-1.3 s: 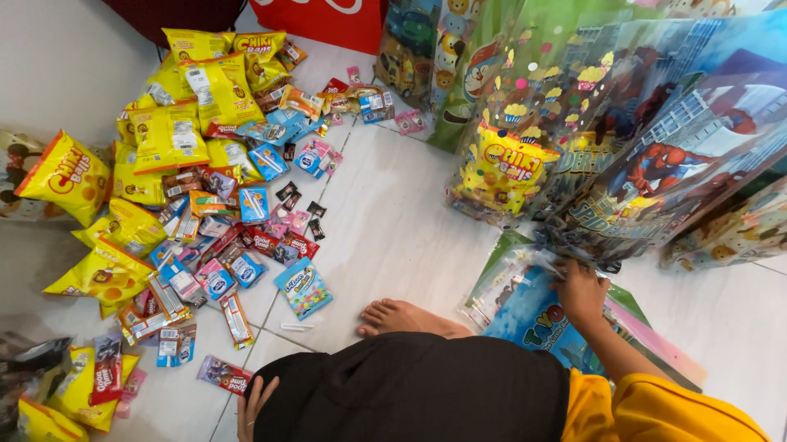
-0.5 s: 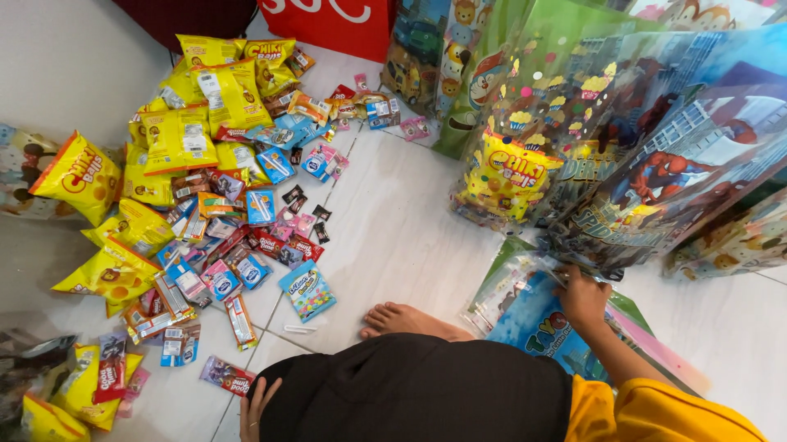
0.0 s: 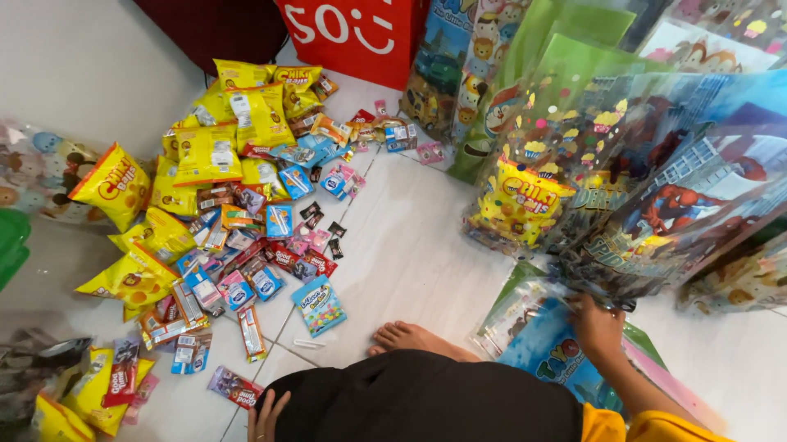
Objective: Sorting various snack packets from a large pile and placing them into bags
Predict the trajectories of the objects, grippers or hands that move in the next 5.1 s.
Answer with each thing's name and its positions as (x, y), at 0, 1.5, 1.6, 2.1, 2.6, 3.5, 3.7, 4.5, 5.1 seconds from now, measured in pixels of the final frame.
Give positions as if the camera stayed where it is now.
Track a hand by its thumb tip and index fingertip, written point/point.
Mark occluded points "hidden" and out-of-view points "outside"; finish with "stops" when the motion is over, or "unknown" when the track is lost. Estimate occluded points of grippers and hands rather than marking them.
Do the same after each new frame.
blue Tayo gift bag: (551, 351) (422, 292) (371, 287) (121, 252) (200, 262) (259, 258) stops
left hand: (294, 422)/(295, 393) (292, 400)/(269, 388) (293, 401)/(269, 389) (150, 330)/(71, 324) (230, 336)/(220, 325) (272, 316)/(263, 315) (281, 316)/(268, 315) (284, 305)/(287, 303) (284, 333)/(274, 298)
right hand: (575, 316)/(578, 299) (441, 244)/(445, 233) (385, 230)/(390, 219) (117, 175)/(107, 143) (293, 254)/(278, 250) (321, 268)/(315, 256) (323, 271)/(318, 258) (316, 278)/(307, 265) (356, 188)/(329, 174)

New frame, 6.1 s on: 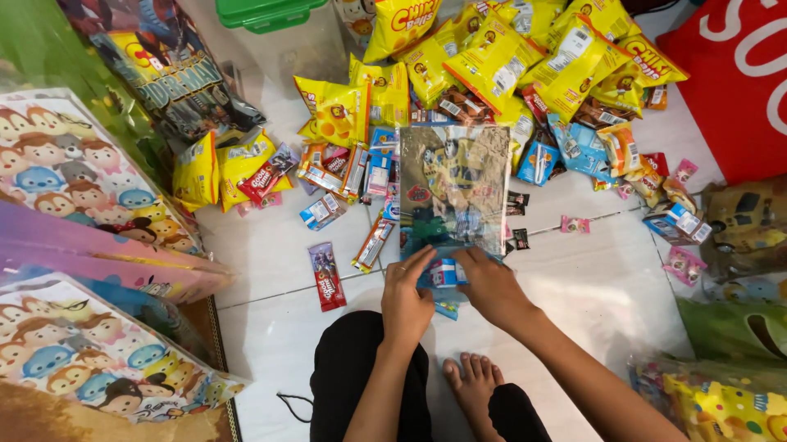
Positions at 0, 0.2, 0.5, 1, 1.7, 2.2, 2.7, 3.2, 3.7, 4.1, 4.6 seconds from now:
light blue snack packet: (580, 147) (580, 147) (580, 147) (580, 147) (580, 147) (580, 147) (580, 128) (584, 141) stops
left hand: (423, 295)/(435, 250) (424, 296)/(439, 251) (424, 289)/(436, 247) (422, 285)/(432, 248) (423, 280)/(438, 247) (420, 271)/(435, 244) (418, 267)/(435, 254) (416, 266)/(434, 250) stops
right hand: (463, 289)/(453, 257) (459, 286)/(448, 260) (462, 276)/(442, 256) (468, 275)/(454, 259) (554, 214)/(534, 194) (542, 206)/(533, 172) (561, 182)/(576, 144) (551, 188)/(562, 155) (540, 198)/(546, 169) (531, 199)/(522, 166) (510, 129)/(516, 139)

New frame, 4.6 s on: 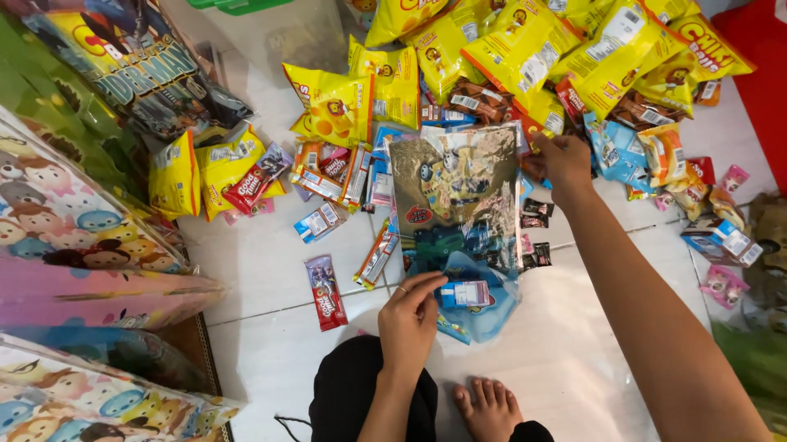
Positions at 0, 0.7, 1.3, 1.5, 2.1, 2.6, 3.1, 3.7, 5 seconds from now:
long orange wafer bar: (530, 130) (577, 194) (594, 260) (513, 290) hidden hidden hidden hidden (473, 281)
light blue snack packet: (619, 150) (619, 150) (619, 150) (619, 150) (619, 150) (619, 150) (619, 150) (619, 150) (648, 124)
right hand: (536, 132)/(542, 143) (590, 223)/(601, 219) (569, 285)/(563, 261) (479, 312)/(479, 295) (480, 276)/(474, 276) (479, 285)/(469, 276) (479, 298)/(456, 280) (469, 315)/(460, 285) (570, 138)/(591, 112)

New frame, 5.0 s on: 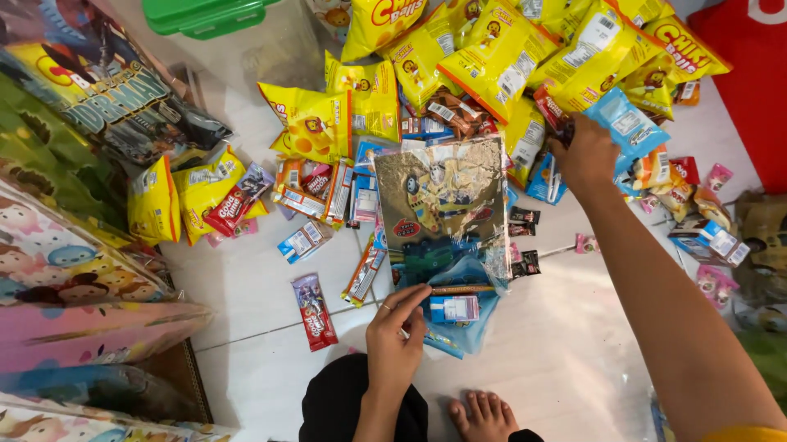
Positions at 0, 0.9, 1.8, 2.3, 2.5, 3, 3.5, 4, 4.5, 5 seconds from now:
red snack packet: (552, 113) (440, 306) (457, 294) stops
small pink candy: (587, 244) (587, 244) (587, 244) (580, 256) (576, 258) (459, 319) hidden hidden hidden hidden
small black candy: (530, 262) (530, 262) (530, 262) (530, 262) (530, 262) (530, 262) (530, 262) (523, 263) (539, 267) (433, 319)
light blue snack packet: (627, 126) (616, 139) stops
right hand: (552, 143)/(571, 116) (456, 300)/(453, 296) (499, 291)/(482, 283) (589, 261)/(583, 258) (574, 265)/(582, 260) (465, 326)/(464, 305) (543, 294)/(528, 267) (530, 277)/(524, 262) (543, 282)/(561, 256) (446, 328)/(442, 323)

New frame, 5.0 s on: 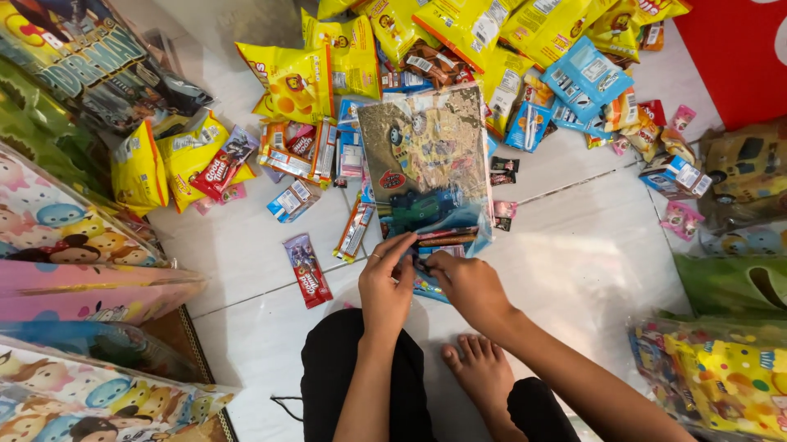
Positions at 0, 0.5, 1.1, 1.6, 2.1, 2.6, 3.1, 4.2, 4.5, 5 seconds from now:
orange and cream snack packet: (621, 109) (621, 109) (621, 109) (621, 109) (621, 109) (621, 109) (621, 109) (431, 257) (435, 255) (443, 250)
light blue snack packet: (587, 77) (587, 77) (587, 77) (587, 77) (587, 77) (587, 77) (589, 80) (621, 145) stops
right hand: (435, 271)/(431, 267) (457, 272)/(442, 263) (454, 353)/(451, 348) (486, 275)/(479, 244) (458, 283)/(453, 258) (518, 162)/(509, 143) (557, 117)/(524, 102) (471, 250)/(451, 235) (473, 254)/(444, 237) (483, 89)/(491, 75)

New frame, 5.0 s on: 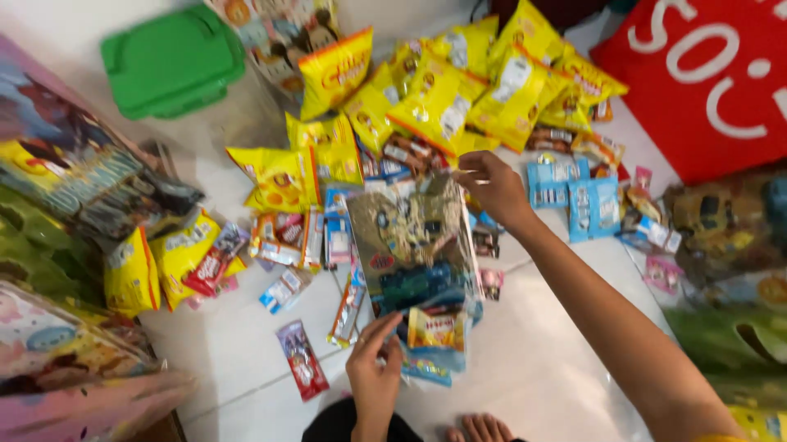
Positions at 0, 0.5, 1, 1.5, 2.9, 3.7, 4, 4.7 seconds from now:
blue Tayo gift bag: (413, 264) (415, 261) (413, 262) (408, 258) (398, 294) outside outside hidden
yellow Chiki Balls bag: (435, 103) (436, 106) (425, 100) (437, 310) (440, 335) hidden hidden hidden
left hand: (393, 338)/(399, 315) (396, 329)/(398, 307) (388, 326)/(392, 305) (396, 336)/(387, 316) (377, 384)/(383, 348) outside unknown
right hand: (456, 176)/(462, 162) (446, 89)/(458, 106) (433, 98)/(434, 86) (453, 329)/(450, 294) (503, 347)/(483, 306) (642, 388)/(520, 293) outside/(589, 336) (636, 347)/(663, 278)

